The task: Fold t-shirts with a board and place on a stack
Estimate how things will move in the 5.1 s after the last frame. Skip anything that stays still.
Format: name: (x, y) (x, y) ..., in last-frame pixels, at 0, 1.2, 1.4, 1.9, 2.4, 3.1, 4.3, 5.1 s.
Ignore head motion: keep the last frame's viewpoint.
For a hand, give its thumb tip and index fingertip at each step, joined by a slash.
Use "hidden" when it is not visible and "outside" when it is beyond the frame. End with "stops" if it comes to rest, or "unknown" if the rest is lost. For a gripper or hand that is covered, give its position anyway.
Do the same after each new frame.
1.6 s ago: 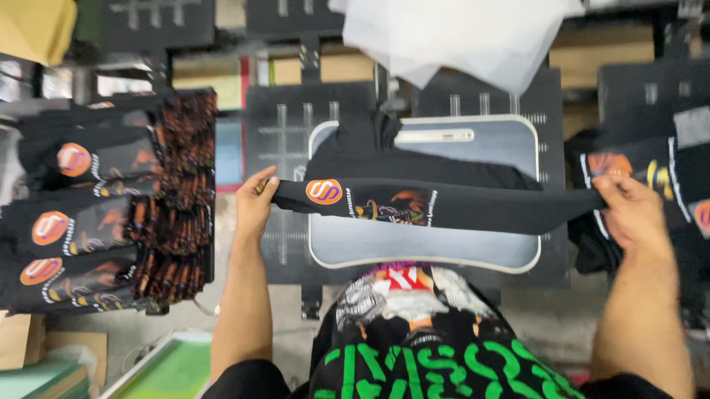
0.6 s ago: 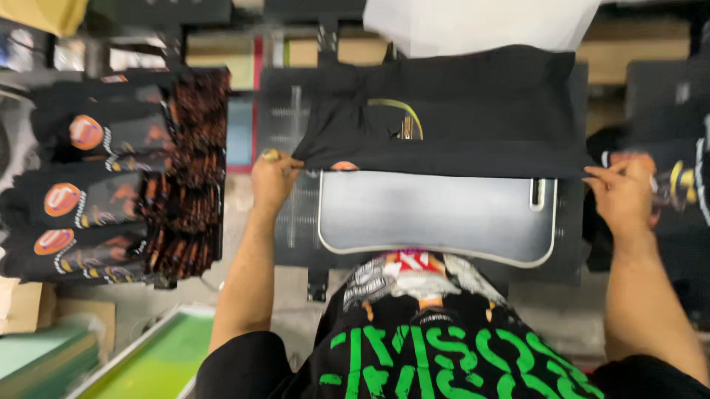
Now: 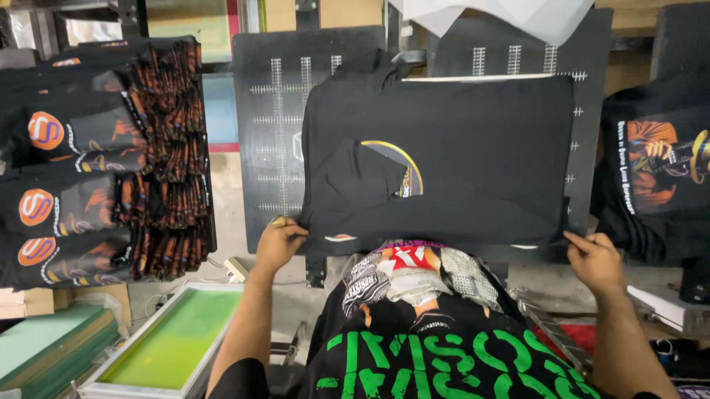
black printed t-shirt: (438, 161) (436, 183) (435, 194) (441, 197) (468, 194) (418, 185) (426, 210) (433, 209)
left hand: (304, 239)/(307, 231) (307, 150)/(303, 159) (317, 195)/(314, 198) (370, 214)/(355, 181) (396, 202)/(386, 167) (351, 155)/(372, 148) (365, 216)/(363, 210) (384, 201)/(371, 190)
right hand: (572, 246)/(569, 230) (585, 161)/(582, 155) (569, 197)/(568, 188) (557, 186)/(563, 192) (599, 187)/(608, 191) (413, 199)/(416, 167) (491, 200)/(495, 196) (489, 187)/(510, 181)

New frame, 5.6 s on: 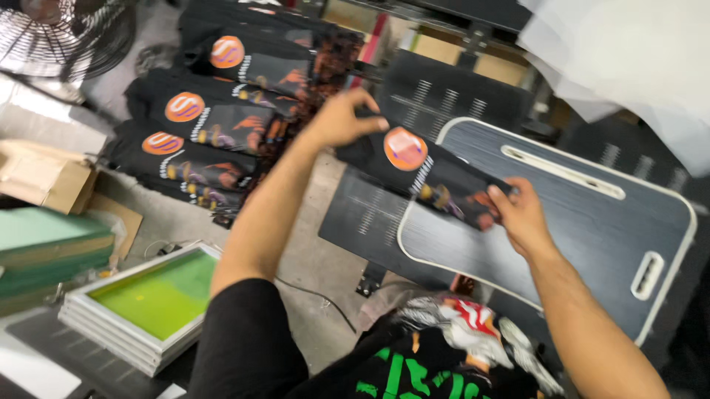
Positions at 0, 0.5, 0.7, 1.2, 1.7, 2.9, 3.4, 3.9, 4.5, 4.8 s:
black printed t-shirt: (427, 172) (244, 65) (251, 70) stops
black printed t-shirt: hidden hidden hidden hidden outside (606, 287) (605, 231) (560, 217) (526, 251) (525, 250)
small translucent film square: outside outside outside outside outside hidden hidden (599, 183) (577, 234) (577, 234)
small translucent film square: outside outside outside outside outside hidden hidden (636, 225) (612, 263) (612, 263)
left hand: (387, 125)/(378, 112) (187, 11)/outside (201, 31)/(171, 26) (319, 37)/(301, 4) (538, 267)/(551, 254) (588, 287)/(620, 264) (514, 158)/(540, 147) (467, 217)/(468, 221) (493, 244)/(498, 211) (466, 231)/(461, 197)
right hand: (486, 190)/(498, 183) (293, 69)/(298, 66) (292, 75)/(298, 71) (447, 125)/(446, 123) outside outside outside (622, 304)/(622, 295) (586, 279)/(600, 264) (636, 295)/(655, 291)

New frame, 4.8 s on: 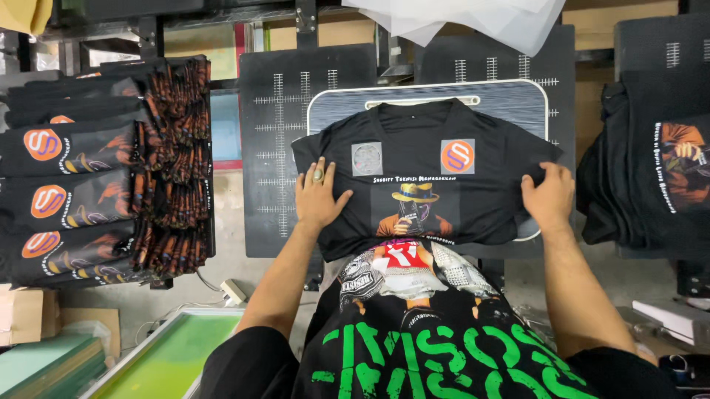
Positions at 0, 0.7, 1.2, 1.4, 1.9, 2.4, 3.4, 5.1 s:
black printed t-shirt: (416, 183) (413, 177) (413, 177) (413, 177) (413, 177) (413, 177) (424, 180) (421, 79)
small translucent film square: (367, 158) (361, 144) (358, 139) (358, 139) (385, 151) (431, 70) hidden hidden
small translucent film square: (457, 156) (454, 148) (455, 147) (455, 145) (451, 144) (435, 79) hidden hidden
left hand: (351, 192)/(334, 164) (372, 167)/(369, 165) (367, 164)/(366, 165) (365, 163)/(365, 165) (365, 163)/(369, 162) (381, 155)/(381, 155) (507, 136)/(507, 119) (161, 108)/(155, 121)
right hand: (525, 176)/(538, 164) (444, 171)/(449, 167) (446, 169)/(450, 168) (456, 164)/(458, 165) (457, 161)/(465, 154) (434, 87)/(438, 80) (503, 229)/(527, 220) (659, 165)/(654, 128)

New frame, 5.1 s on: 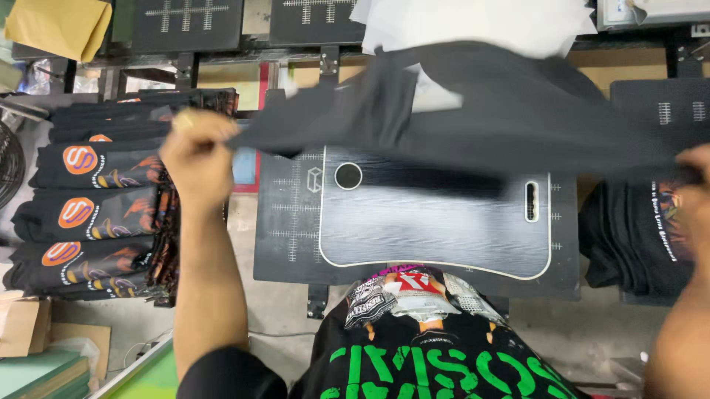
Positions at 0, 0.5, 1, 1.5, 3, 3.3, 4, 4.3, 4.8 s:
black printed t-shirt: (455, 116) (445, 189) (440, 189) (437, 201) (461, 103) (465, 117) (443, 184) (443, 168) (443, 169)
large translucent film sheet: (433, 92) (381, 182) (380, 185) (383, 151) hidden hidden hidden hidden hidden
left hand: (233, 127)/(227, 138) (320, 256)/(318, 250) (353, 252)/(352, 227) (344, 270)/(354, 259) (279, 72)/(292, 61) (286, 150)/(307, 145) (340, 228)/(346, 223) (343, 181)/(328, 173) (331, 203)/(322, 206)
right hand: (670, 207)/(663, 173) (566, 286)/(558, 273) (428, 237)/(426, 224) (431, 137)/(428, 138) (681, 99)/(667, 81) (675, 172)/(668, 140) (595, 251)/(577, 235) (558, 187)/(563, 187) (540, 213)/(559, 200)

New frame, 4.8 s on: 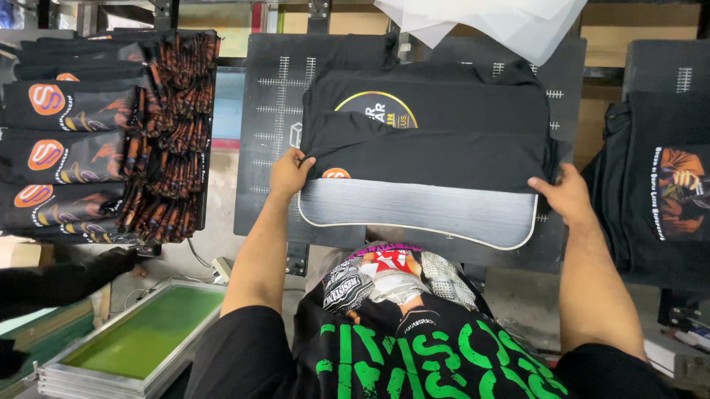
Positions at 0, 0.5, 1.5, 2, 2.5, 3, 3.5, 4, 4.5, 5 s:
black printed t-shirt: (430, 127) (431, 141) (423, 155) (420, 153) (415, 141) (419, 171) (421, 173) (426, 174) (430, 174) (439, 167)
left hand: (311, 159)/(303, 162) (300, 183)/(293, 177) (291, 203)/(291, 193) (319, 56)/(313, 76) (309, 59)/(308, 68) (314, 160)/(309, 167) (350, 165)/(335, 134) (347, 170)/(333, 140) (353, 171)/(339, 139) (348, 138)/(369, 134)
right hand: (530, 180)/(552, 168) (562, 208)/(566, 185) (571, 230)/(561, 211) (557, 92)/(539, 70) (568, 101)/(562, 96) (537, 194)/(537, 187) (542, 139)/(558, 136) (594, 147)/(595, 151) (543, 175)/(554, 182) (540, 143)/(557, 130)

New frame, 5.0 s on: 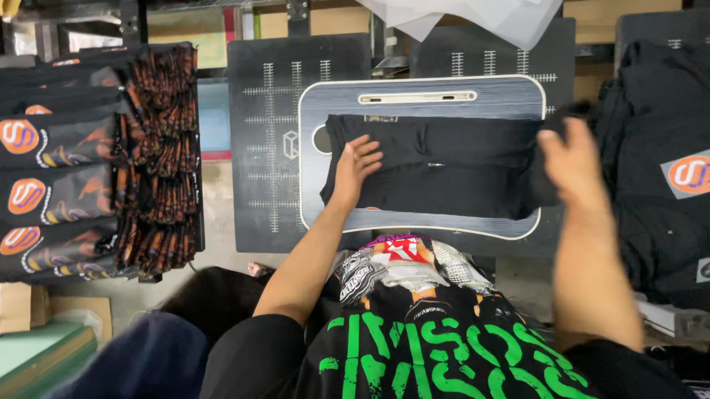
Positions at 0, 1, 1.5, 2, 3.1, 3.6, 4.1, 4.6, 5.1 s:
black printed t-shirt: (444, 166) (392, 163) (414, 191) (422, 187) (421, 184) (167, 123) (38, 93) (35, 77) hidden
left hand: (347, 145)/(367, 138) (362, 212)/(352, 175) (357, 231)/(361, 219) (364, 171)/(359, 171) (369, 176)/(355, 167) (121, 87)/(96, 67) (16, 74)/outside (73, 56)/(31, 48) (384, 212)/(384, 192)
right hand: (545, 133)/(560, 118) (443, 232)/(440, 198) (481, 216)/(476, 212) (486, 169)/(494, 169) (477, 167)/(480, 169) (258, 111)/(264, 104) (118, 87)/(122, 68) (316, 90)/(313, 81) (640, 174)/(685, 174)

